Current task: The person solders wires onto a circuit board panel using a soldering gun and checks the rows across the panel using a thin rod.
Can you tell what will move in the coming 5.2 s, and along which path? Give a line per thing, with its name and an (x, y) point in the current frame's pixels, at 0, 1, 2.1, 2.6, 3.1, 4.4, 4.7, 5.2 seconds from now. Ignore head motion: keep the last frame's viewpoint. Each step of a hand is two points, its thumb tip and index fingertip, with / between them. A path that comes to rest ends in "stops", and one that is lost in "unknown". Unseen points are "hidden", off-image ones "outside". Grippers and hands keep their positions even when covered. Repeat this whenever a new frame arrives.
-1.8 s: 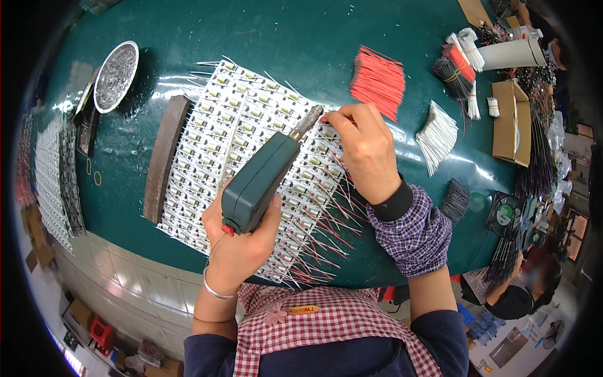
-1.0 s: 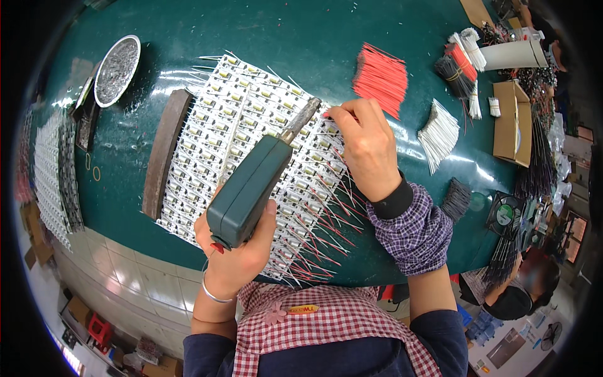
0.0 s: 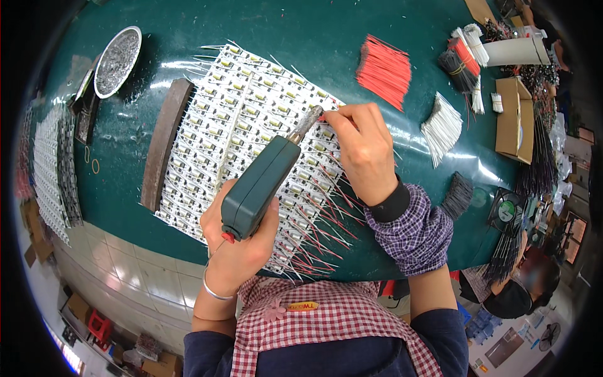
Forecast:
dark green soldering gun: (265, 179) (243, 200) (244, 202) (238, 210) (248, 212) (234, 215) (77, 287) (186, 227)
small bunch of short red wires: (323, 118) (315, 128) (313, 130) (307, 144) (308, 143) (306, 143) (305, 143) (303, 154)
left hand: (272, 203)/(265, 192) (260, 221)/(252, 213) (259, 220)/(252, 213) (256, 229)/(250, 224) (256, 231)/(251, 222) (250, 232)/(243, 225) (104, 249)/(74, 236) (214, 238)/(188, 215)
right hand: (342, 133)/(333, 116) (338, 141)/(325, 125) (332, 144)/(324, 129) (330, 154)/(317, 141) (327, 157)/(316, 142) (326, 157)/(316, 141) (323, 158)/(315, 143) (321, 168)/(312, 153)

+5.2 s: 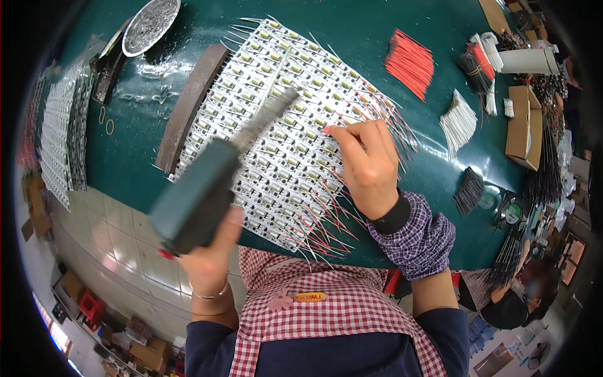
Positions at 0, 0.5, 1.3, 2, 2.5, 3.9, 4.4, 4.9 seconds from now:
dark green soldering gun: (203, 188) (259, 196) (249, 202) (251, 211) (244, 216) (236, 228) (234, 234) (239, 236)
small bunch of short red wires: (328, 130) (325, 132) (323, 131) (316, 145) (316, 143) (310, 156) (305, 167) (302, 167)
left hand: (232, 203)/(207, 177) (270, 213)/(266, 205) (265, 219)/(259, 208) (262, 228)/(256, 219) (257, 229)/(252, 220) (250, 241)/(245, 231) (247, 246)/(240, 235) (249, 249)/(245, 239)
right hand: (344, 146)/(338, 128) (342, 145)/(332, 131) (343, 146)/(333, 131) (335, 163)/(327, 143) (334, 162)/(326, 144) (325, 166)/(317, 155) (325, 173)/(315, 165) (319, 177)/(308, 168)

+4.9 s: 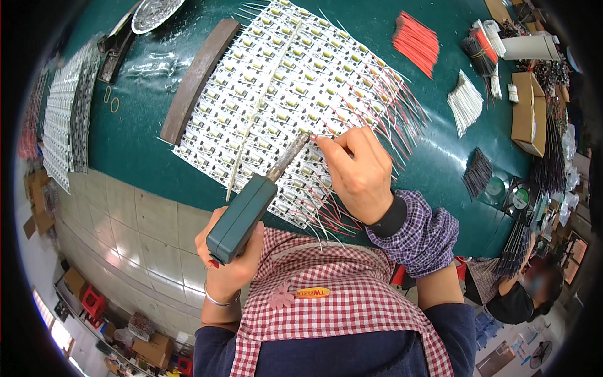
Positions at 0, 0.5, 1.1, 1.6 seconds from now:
dark green soldering gun: (246, 211) (234, 217) (238, 223) (244, 222)
small bunch of short red wires: (315, 139) (315, 139) (308, 152) (308, 151)
left hand: (256, 226)/(252, 215) (248, 231)/(241, 218) (249, 236)/(243, 225) (252, 236)/(247, 227)
right hand: (332, 151)/(321, 139) (331, 150)/(322, 140) (325, 162)/(315, 155) (324, 165)/(317, 157)

